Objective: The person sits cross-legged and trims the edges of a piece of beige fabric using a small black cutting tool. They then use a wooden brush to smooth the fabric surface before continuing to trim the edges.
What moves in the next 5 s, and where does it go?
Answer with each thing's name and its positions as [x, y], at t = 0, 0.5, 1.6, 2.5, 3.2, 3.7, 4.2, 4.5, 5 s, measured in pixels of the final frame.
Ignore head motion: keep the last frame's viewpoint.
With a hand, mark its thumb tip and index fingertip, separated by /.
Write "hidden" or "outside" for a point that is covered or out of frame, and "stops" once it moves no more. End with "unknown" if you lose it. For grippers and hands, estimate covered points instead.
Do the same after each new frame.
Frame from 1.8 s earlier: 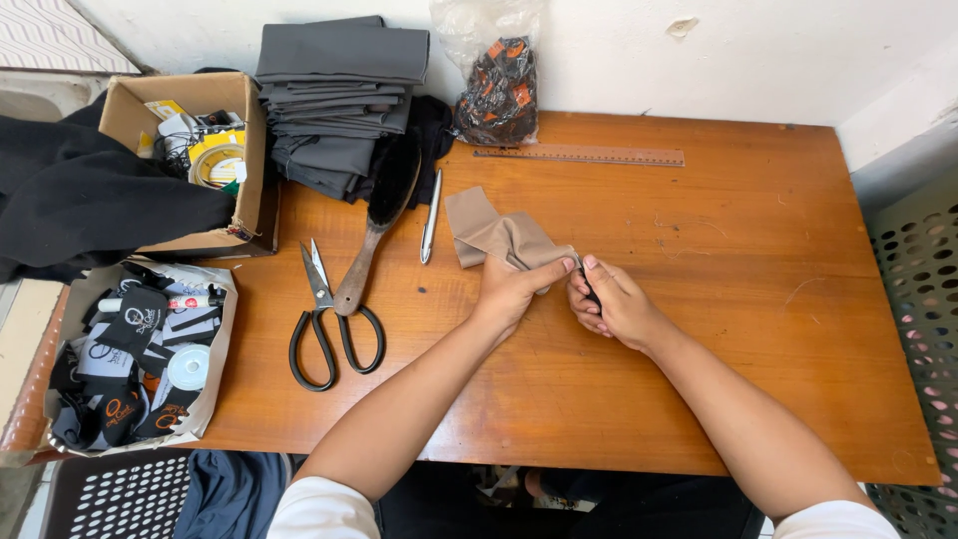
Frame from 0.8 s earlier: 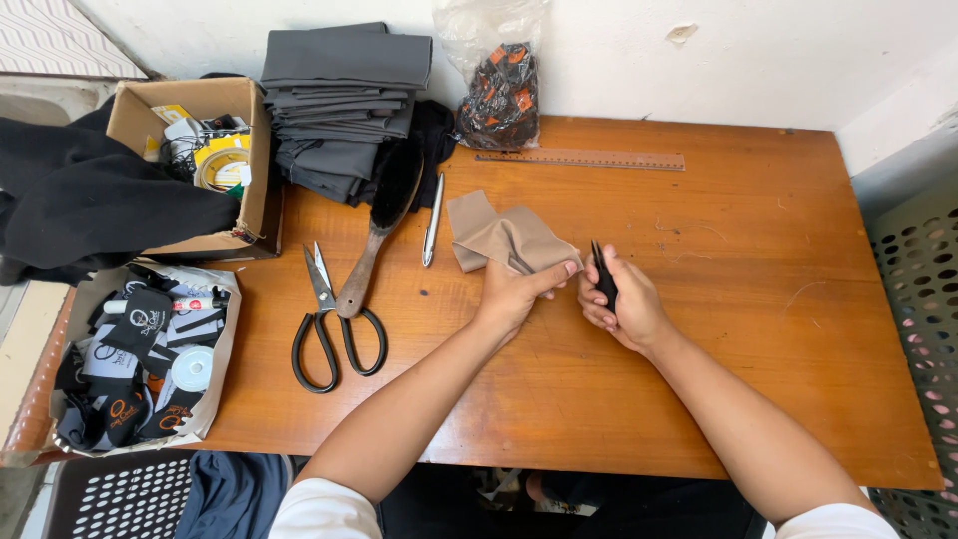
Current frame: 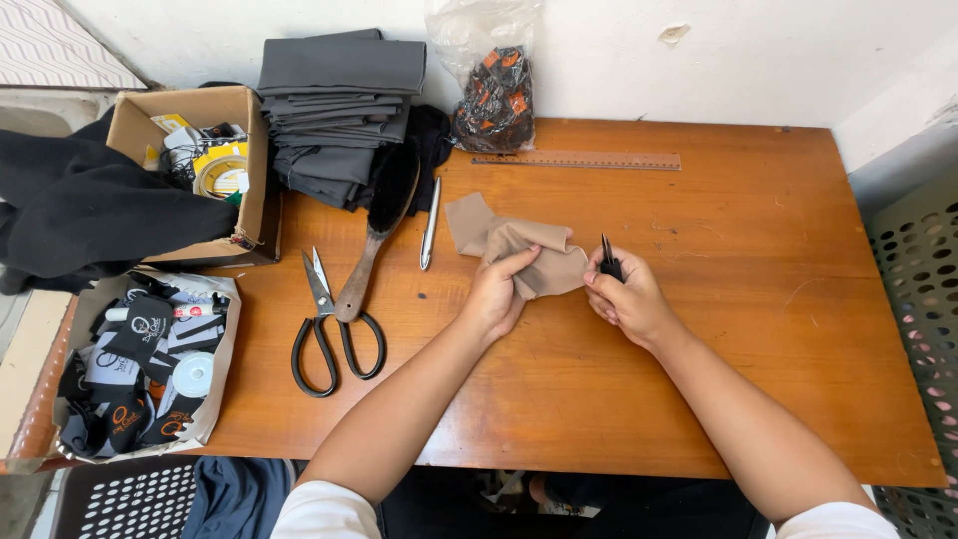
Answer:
beige fabric piece: [519, 250] [527, 249] [531, 258] stops
small black thread snips: [609, 264] [611, 269] [610, 269] [608, 282] [598, 292] stops
left hand: [548, 242]/[543, 226] [511, 242]/[515, 208] [527, 222]/[525, 215] [574, 281]/[554, 252] [567, 270]/[549, 249] [567, 272]/[548, 253] [569, 275]/[551, 257] [566, 273]/[547, 254] [573, 278]/[554, 255]
right hand: [584, 276]/[588, 271] [592, 281]/[593, 278] [587, 284]/[590, 279] [596, 268]/[586, 279] [589, 265]/[583, 294] stops

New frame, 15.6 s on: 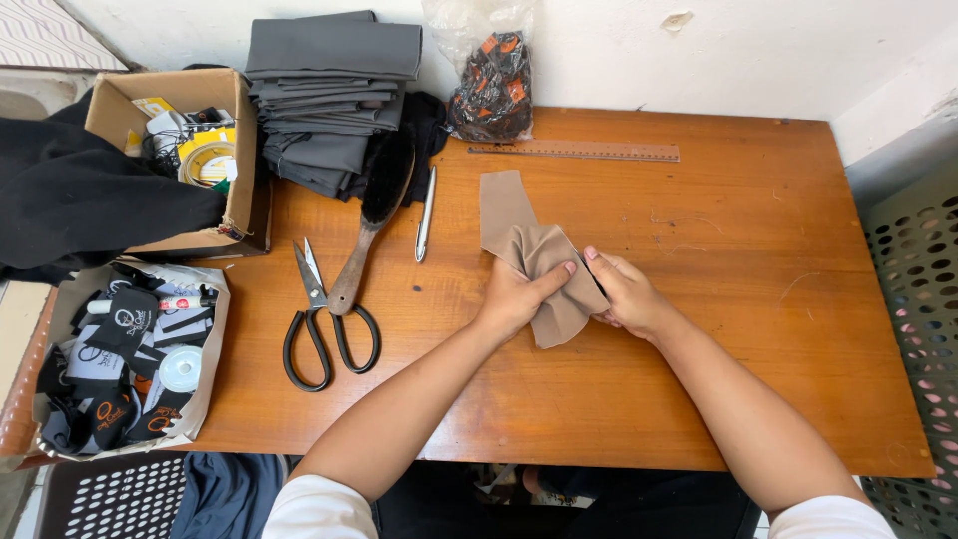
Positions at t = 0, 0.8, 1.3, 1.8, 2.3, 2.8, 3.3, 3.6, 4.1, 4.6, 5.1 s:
beige fabric piece: [537, 259] [540, 261] [540, 261] [541, 261] [542, 264] [542, 263] [541, 263] [534, 253] [537, 237] [550, 221] [566, 225]
small black thread snips: [594, 277] [597, 279] [597, 280] [597, 278] [598, 278] [598, 277] [597, 275] [613, 263] [636, 247] [662, 241] [698, 240]
left hand: [576, 268]/[558, 248] [582, 272]/[567, 249] [581, 273]/[567, 251] [584, 275]/[571, 253] [586, 277]/[572, 255] [585, 278]/[574, 255] [588, 279]/[575, 255] [574, 258]/[554, 236] [520, 217]/[506, 197] [472, 200]/[475, 176] [469, 198]/[464, 182]
right hand: [588, 256]/[571, 285] [589, 252]/[570, 283] [591, 249]/[573, 284] [591, 248]/[570, 280] [591, 249]/[570, 279] [590, 248]/[570, 275] [589, 244]/[569, 273] [615, 227]/[587, 259] [606, 257]/[608, 249] [647, 245]/[637, 235] [701, 242]/[682, 236]

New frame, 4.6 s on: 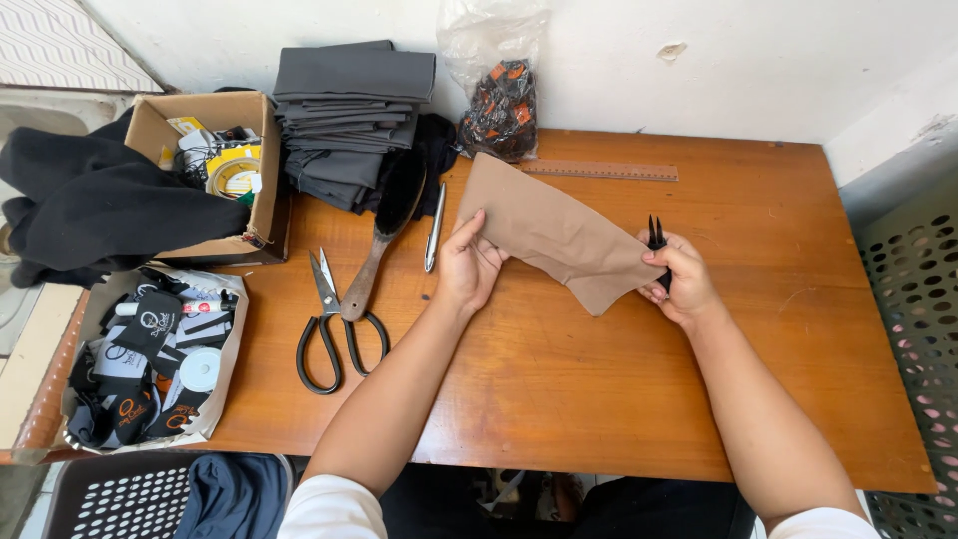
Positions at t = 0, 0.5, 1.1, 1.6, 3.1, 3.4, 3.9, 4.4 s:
beige fabric piece: [554, 234] [569, 237] [619, 195] [572, 336] [529, 357] [512, 378] [518, 370] [519, 380]
small black thread snips: [659, 252] [695, 250] [749, 225] [753, 214] [715, 246] stops
wooden brush with black bristles: [388, 229] [388, 229] [388, 229] [388, 229] [460, 318] [613, 312] [621, 257] [686, 295]
left hand: [480, 213]/[483, 191] [477, 210]/[472, 196] [478, 207]/[479, 200] [497, 410]/[512, 413] [426, 453]/[425, 410] [427, 462]/[437, 407] [430, 464]/[445, 420] [443, 455]/[439, 444]
right hand: [646, 257]/[636, 248] [697, 255]/[679, 250] [725, 204]/[728, 207] [738, 209]/[737, 211] [500, 380]/[477, 353] [636, 373]/[637, 344] [635, 304]/[646, 286] [699, 348]/[707, 336]

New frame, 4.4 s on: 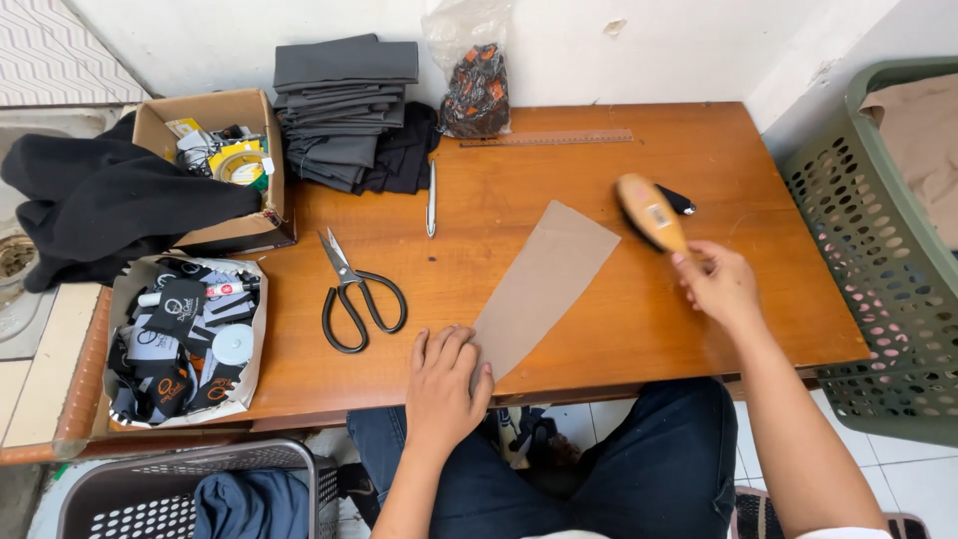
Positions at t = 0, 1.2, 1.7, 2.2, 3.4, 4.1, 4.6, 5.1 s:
beige fabric piece: [539, 292] [518, 317] [483, 344] [515, 329] [538, 312] [538, 312] [536, 314] [535, 267]
wooden brush with black bristles: [659, 225] [685, 251] [676, 283] [655, 299] [630, 264] [689, 226] [704, 255] [711, 290]
left hand: [484, 365]/[477, 360] [481, 372]/[483, 359] [546, 344]/[547, 340] [516, 298]/[520, 305] [524, 335]/[512, 289] [520, 338]/[509, 289] [527, 340]/[518, 293] [502, 258]/[487, 242]
right hand: [678, 255]/[682, 248] [711, 297]/[717, 276] [696, 326]/[699, 309] [682, 354]/[682, 333] [667, 317]/[662, 304] [690, 268]/[711, 250] [718, 303]/[727, 286] [726, 344]/[728, 328]

